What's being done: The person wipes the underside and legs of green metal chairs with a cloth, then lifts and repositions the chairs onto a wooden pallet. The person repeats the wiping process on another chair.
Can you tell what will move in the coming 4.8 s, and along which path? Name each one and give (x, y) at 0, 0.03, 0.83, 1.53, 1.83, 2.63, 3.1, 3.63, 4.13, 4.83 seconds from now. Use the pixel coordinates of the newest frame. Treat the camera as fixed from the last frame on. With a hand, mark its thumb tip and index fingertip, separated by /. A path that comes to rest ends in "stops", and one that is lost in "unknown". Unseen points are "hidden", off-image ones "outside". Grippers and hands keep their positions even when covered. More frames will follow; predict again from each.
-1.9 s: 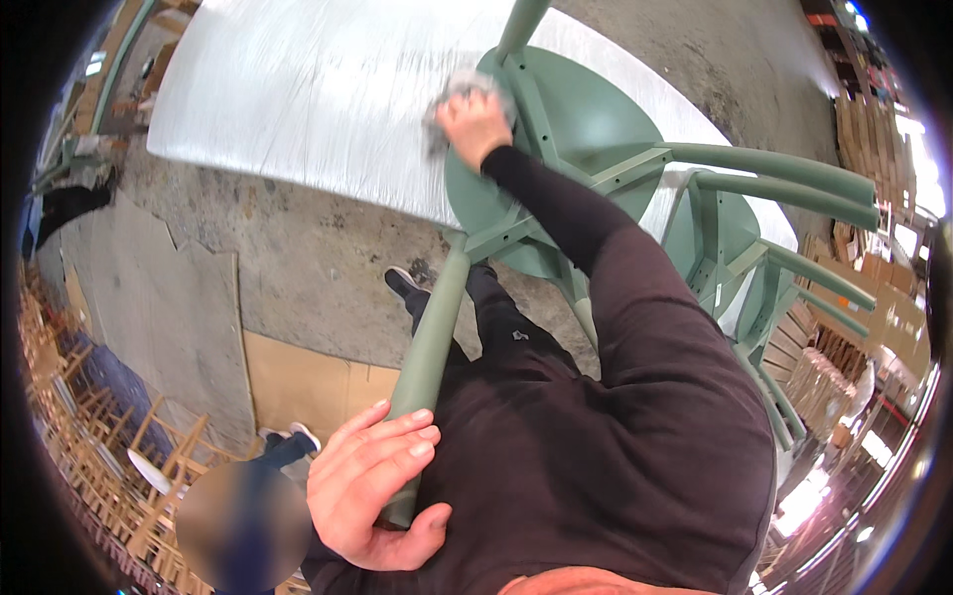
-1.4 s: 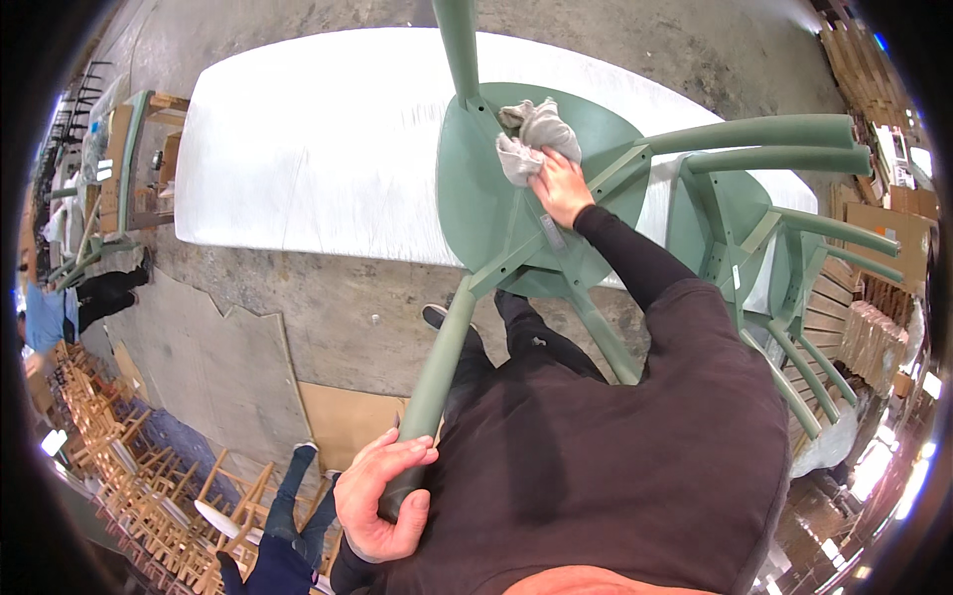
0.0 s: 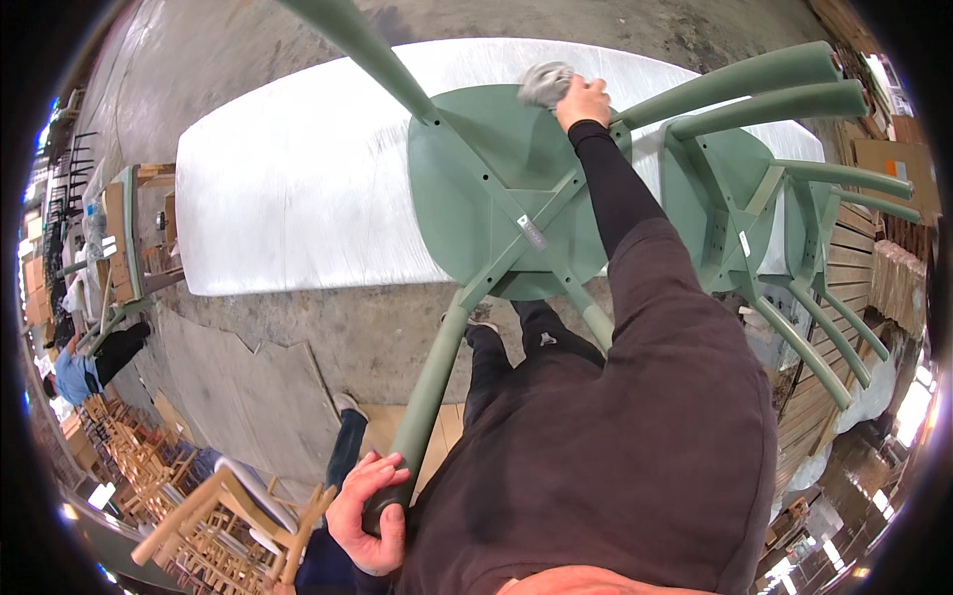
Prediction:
grey cloth: (545, 83) (548, 80) (528, 160) (463, 110) (485, 151) (565, 140) (563, 154) (590, 167) (617, 146) (627, 158)
left hand: (400, 503)/(389, 469) (400, 503)/(389, 469) (395, 503)/(378, 463) (389, 507)/(372, 468) (386, 502)/(368, 464) (395, 503)/(374, 463) (395, 510)/(372, 468) (381, 492)/(373, 455) (363, 491)/(355, 456) (360, 486)/(352, 454)
right hand: (550, 101)/(557, 88) (555, 101)/(563, 89) (533, 175)/(521, 164) (459, 90)/(469, 84) (468, 144)/(477, 141) (563, 173)/(565, 164) (559, 173)/(562, 167) (567, 216)/(578, 197) (604, 150)/(623, 138) (631, 151)/(634, 150)

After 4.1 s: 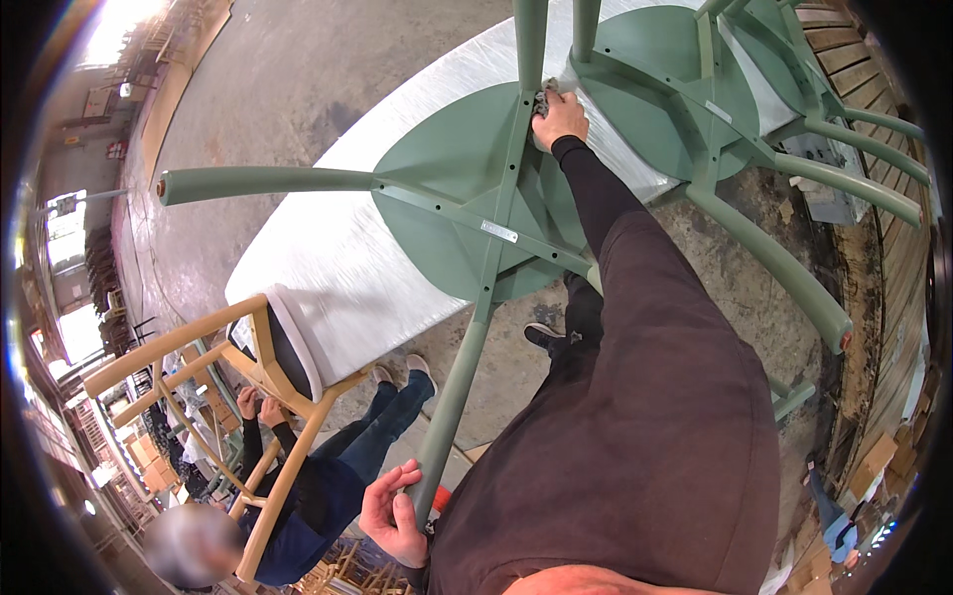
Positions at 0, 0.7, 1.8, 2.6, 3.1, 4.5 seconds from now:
grey cloth: (546, 101) (563, 106) (559, 231) (582, 210) (617, 235) (505, 271)
left hand: (400, 494)/(394, 468) (395, 489)/(390, 466) (394, 491)/(388, 466) (395, 491)/(389, 466) (416, 489)/(409, 460) (439, 475)/(428, 457)
right hand: (536, 113)/(547, 91) (560, 97)/(565, 94) (577, 250)/(568, 239) (592, 194)/(569, 182) (602, 239)/(588, 231) (511, 283)/(502, 271)

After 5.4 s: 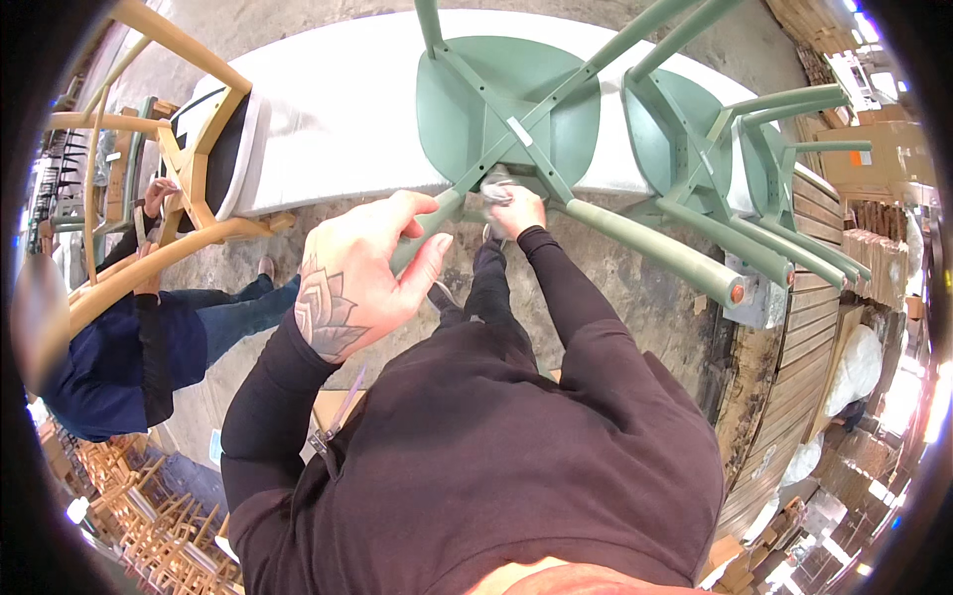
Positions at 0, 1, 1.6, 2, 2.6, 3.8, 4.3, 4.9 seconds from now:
grey cloth: (497, 199) (467, 127) (415, 193) (439, 179) outside (451, 76) outside (489, 68)
left hand: (437, 244)/(427, 209) (430, 237)/(422, 195) (397, 208)/(354, 143) (400, 208)/(361, 122) (386, 199)/(374, 141) (391, 203)/(373, 169) (365, 217)/(353, 190) (332, 195)/(345, 178)
right hand: (493, 207)/(496, 193) (460, 107)/(464, 95) (402, 195)/(390, 197) (426, 184)/(421, 172) outside (436, 44)/(430, 35) outside (383, 130)/(390, 115)

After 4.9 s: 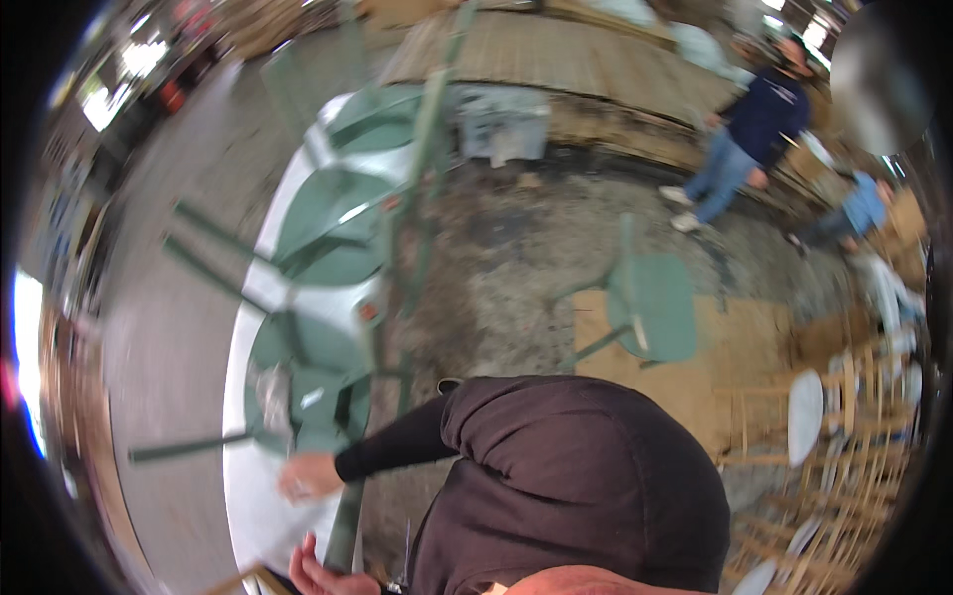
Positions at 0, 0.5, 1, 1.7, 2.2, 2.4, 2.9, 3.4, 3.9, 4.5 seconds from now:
left hand: (302, 562)/(302, 549) (311, 480)/(299, 468) (447, 288)/(441, 299) (452, 311)/(447, 329) (481, 247)/(472, 266) (489, 234)/(470, 249) (494, 229)/(478, 239) (485, 218)/(473, 220) (456, 79)/(426, 73) (431, 11)/(417, 14)
right hand: (294, 503)/(286, 495) (553, 286)/(555, 284) (576, 293)/(575, 293) (614, 261)/(631, 247) (612, 260)/(629, 247) (607, 259)/(625, 249) (605, 260)/(623, 247) (605, 265)/(626, 252) (621, 215)/(620, 210) (421, 53)/(421, 51)

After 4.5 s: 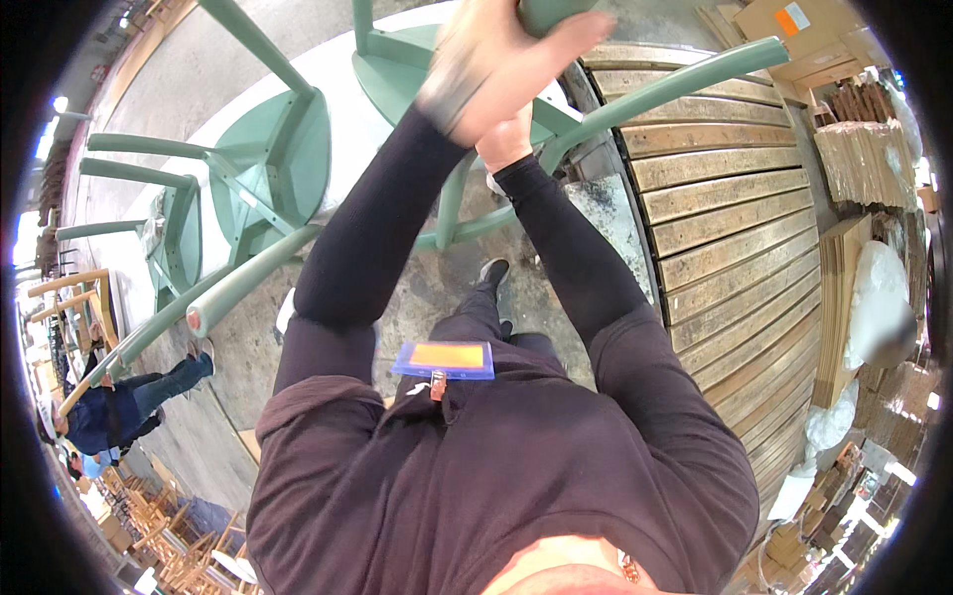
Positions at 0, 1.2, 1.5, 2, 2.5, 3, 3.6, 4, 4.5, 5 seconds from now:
green chair: (439, 82) (856, 476) (814, 510) (799, 521) (816, 511) (770, 511) stops
green chair: (268, 171) (268, 171) (268, 171) (268, 171) (268, 171) (268, 171) (289, 151) (297, 151) (291, 176) (294, 82)
right hand: (456, 102)/(471, 95) (800, 489)/(814, 470) (755, 526)/(768, 512) (745, 538)/(756, 525) (762, 546)/(757, 538) (649, 429)/(647, 431) (535, 305)/(553, 309) (310, 236)/(309, 192) (279, 221)/(294, 205) (536, 83)/(516, 97)

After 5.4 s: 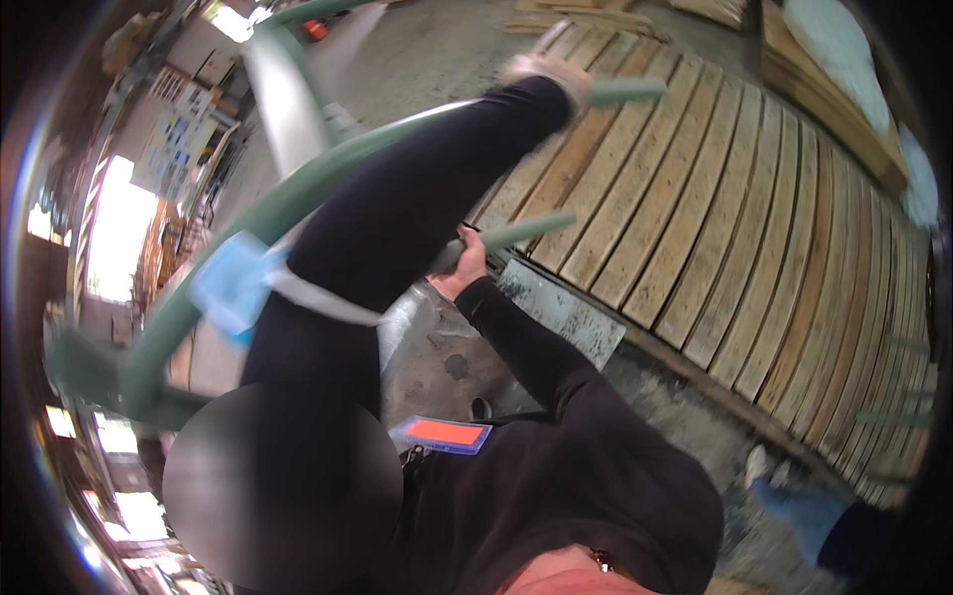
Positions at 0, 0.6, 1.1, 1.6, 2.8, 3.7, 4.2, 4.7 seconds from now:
green chair: (290, 126) (474, 77) (457, 70) (524, 69) (674, 67) (705, 38) stops
left hand: (554, 111)/(554, 97) (678, 129)/(672, 120) (700, 169)/(711, 150) (487, 155)/(463, 154) outside (597, 117)/(602, 102) (542, 357)/(532, 359) (600, 467)/(597, 454)
right hand: (463, 219)/(441, 232) (586, 196)/(567, 202) (572, 177)/(548, 174) (598, 180)/(571, 192) (741, 34)/(747, 44) (671, 266)/(707, 256) (560, 471)/(563, 474) (655, 494)/(653, 495)

